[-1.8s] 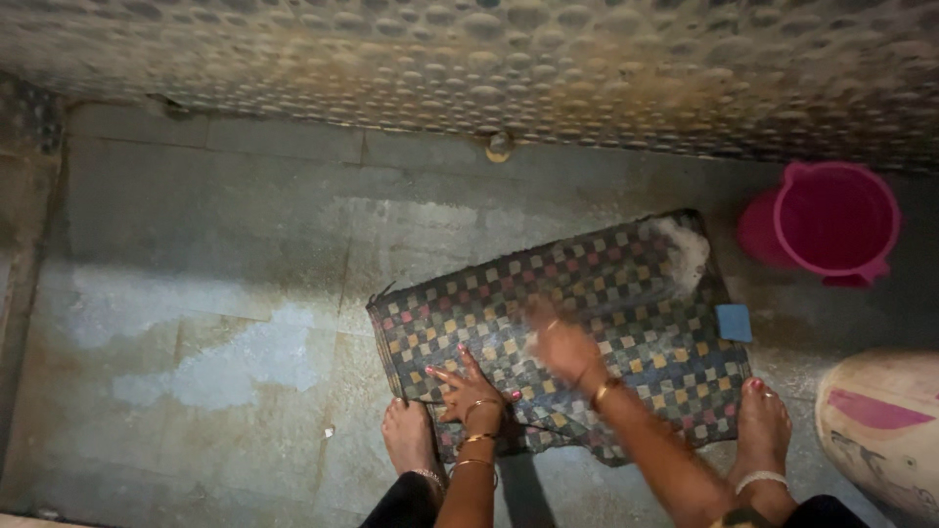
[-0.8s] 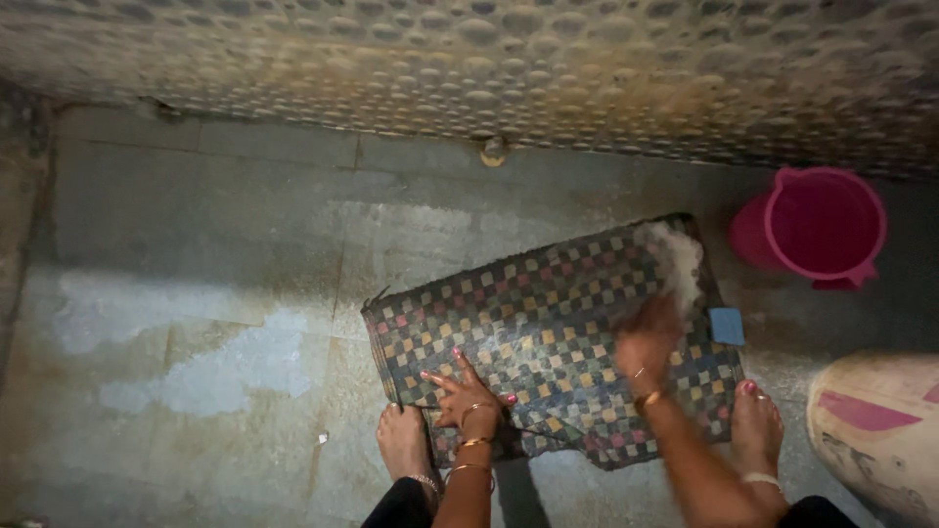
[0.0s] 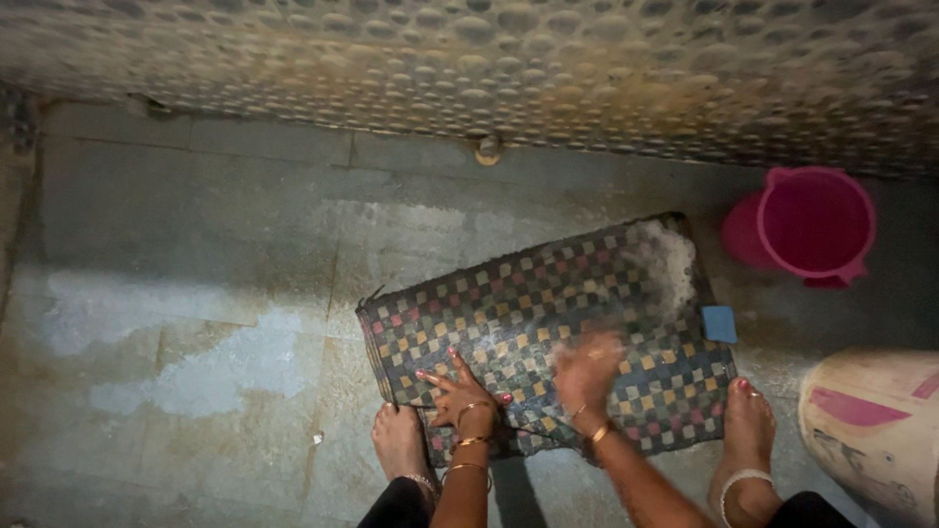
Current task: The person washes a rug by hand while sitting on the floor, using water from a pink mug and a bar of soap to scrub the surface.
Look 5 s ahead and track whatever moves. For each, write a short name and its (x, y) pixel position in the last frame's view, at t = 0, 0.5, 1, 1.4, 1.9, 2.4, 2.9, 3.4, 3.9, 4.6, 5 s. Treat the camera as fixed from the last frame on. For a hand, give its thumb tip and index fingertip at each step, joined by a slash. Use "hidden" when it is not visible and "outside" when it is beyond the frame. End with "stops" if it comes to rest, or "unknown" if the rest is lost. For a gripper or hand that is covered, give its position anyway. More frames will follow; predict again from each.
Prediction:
right hand: (563, 350)/(589, 325) (599, 294)/(615, 267) (548, 313)/(564, 266) (536, 374)/(565, 343) (625, 291)/(641, 262) (636, 305)/(669, 296) (488, 325)/(490, 290) (618, 283)/(647, 256) (562, 293)/(576, 255) (547, 306)/(550, 282) (574, 340)/(604, 316)

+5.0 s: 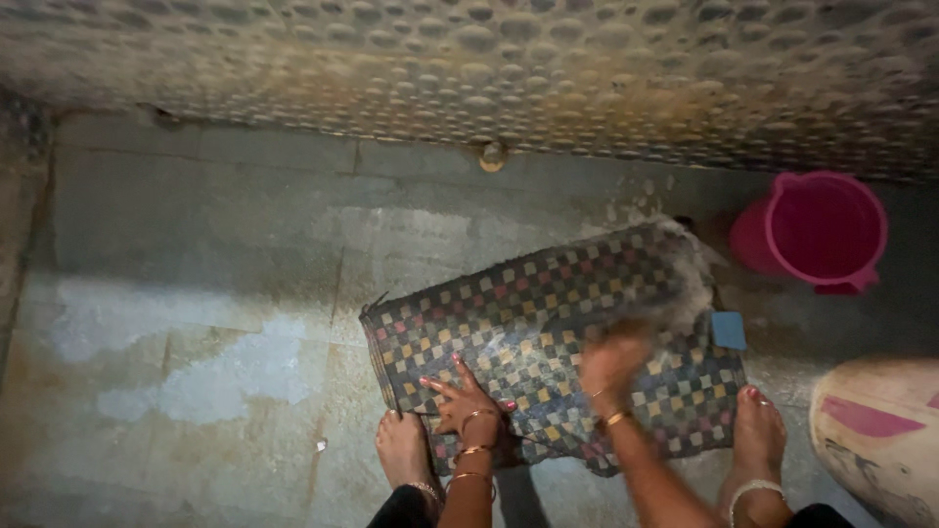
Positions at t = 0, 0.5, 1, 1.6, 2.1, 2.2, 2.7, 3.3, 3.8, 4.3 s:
right hand: (578, 342)/(608, 318) (574, 292)/(582, 263) (505, 377)/(506, 335) (558, 354)/(591, 331) (579, 276)/(590, 246) (594, 281)/(613, 252) (534, 303)/(529, 272) (633, 350)/(677, 351) (557, 342)/(571, 328) (590, 353)/(620, 328)

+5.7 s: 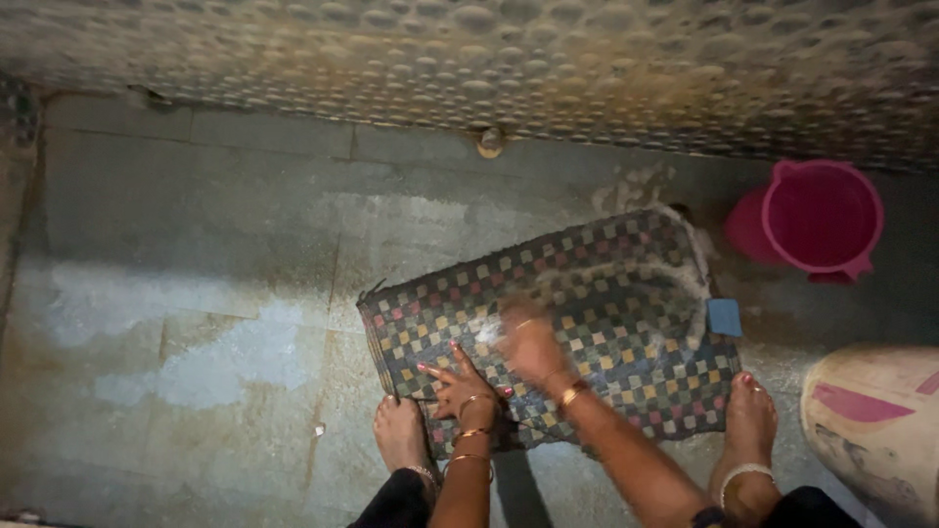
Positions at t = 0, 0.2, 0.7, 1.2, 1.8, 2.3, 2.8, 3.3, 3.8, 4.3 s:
right hand: (507, 344)/(507, 305) (520, 351)/(518, 324) (513, 329)/(507, 295) (622, 277)/(638, 249) (586, 262)/(597, 221) (502, 311)/(492, 281) (644, 313)/(680, 290) (629, 263)/(665, 240) (645, 262)/(681, 239) (568, 353)/(591, 331)

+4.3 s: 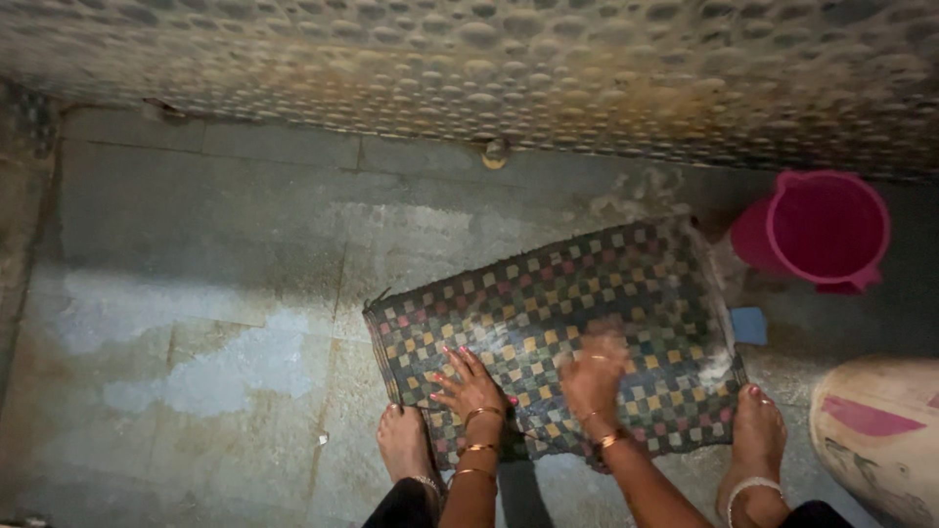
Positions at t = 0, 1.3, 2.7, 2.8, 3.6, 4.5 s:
right hand: (573, 360)/(596, 337) (567, 375)/(596, 345) (503, 356)/(492, 325) (523, 338)/(508, 303) (566, 267)/(584, 257) (559, 285)/(573, 241)

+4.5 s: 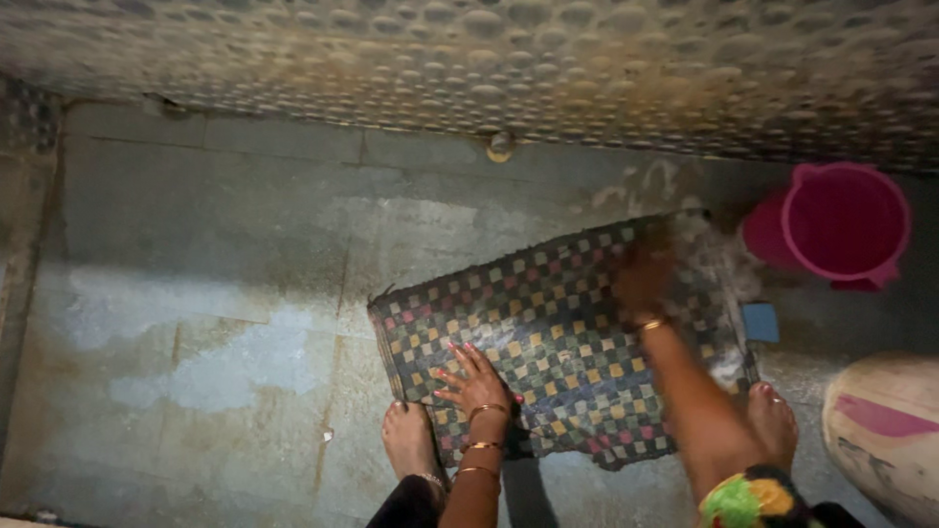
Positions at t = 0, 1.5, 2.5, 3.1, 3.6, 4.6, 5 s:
left hand: (523, 398)/(465, 344) (522, 397)/(465, 343) (525, 397)/(464, 342) (520, 396)/(466, 343) (507, 386)/(466, 343) (558, 401)/(597, 354) (558, 406)/(594, 354)
right hand: (566, 280)/(580, 236) (670, 267)/(699, 237) (686, 296)/(732, 289) (662, 230)/(705, 216) (677, 326)/(725, 331) (679, 308)/(705, 294) (684, 328)/(706, 321)

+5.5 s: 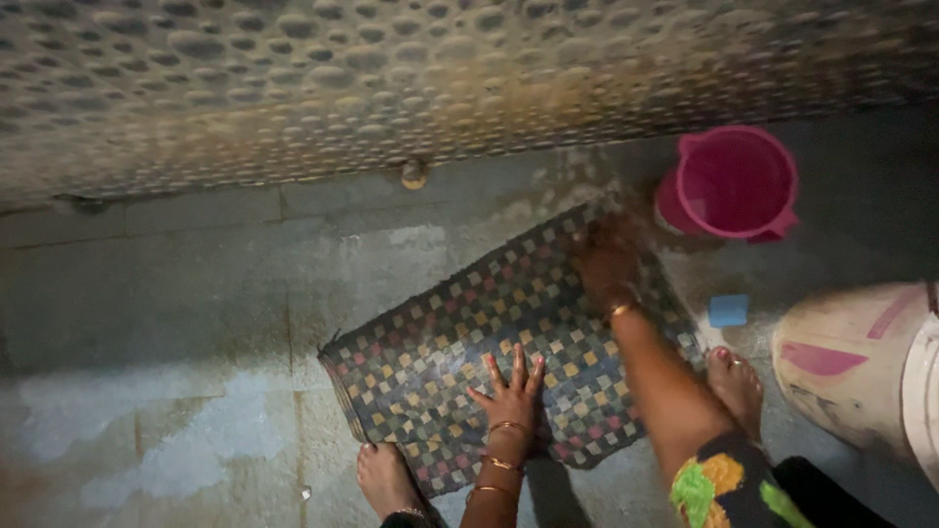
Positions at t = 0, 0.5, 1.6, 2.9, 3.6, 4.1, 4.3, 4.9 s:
left hand: (524, 411)/(541, 356) (527, 410)/(544, 355) (499, 413)/(434, 369) (501, 410)/(435, 364) (503, 411)/(436, 363) (496, 409)/(436, 364) (491, 405)/(436, 360) (498, 398)/(471, 325)
right hand: (606, 233)/(637, 214) (636, 318)/(677, 306) (502, 337)/(513, 306) (486, 315)/(487, 294) (495, 355)/(492, 349) (493, 311)/(485, 299) (471, 381)/(451, 352) (519, 349)/(526, 315)

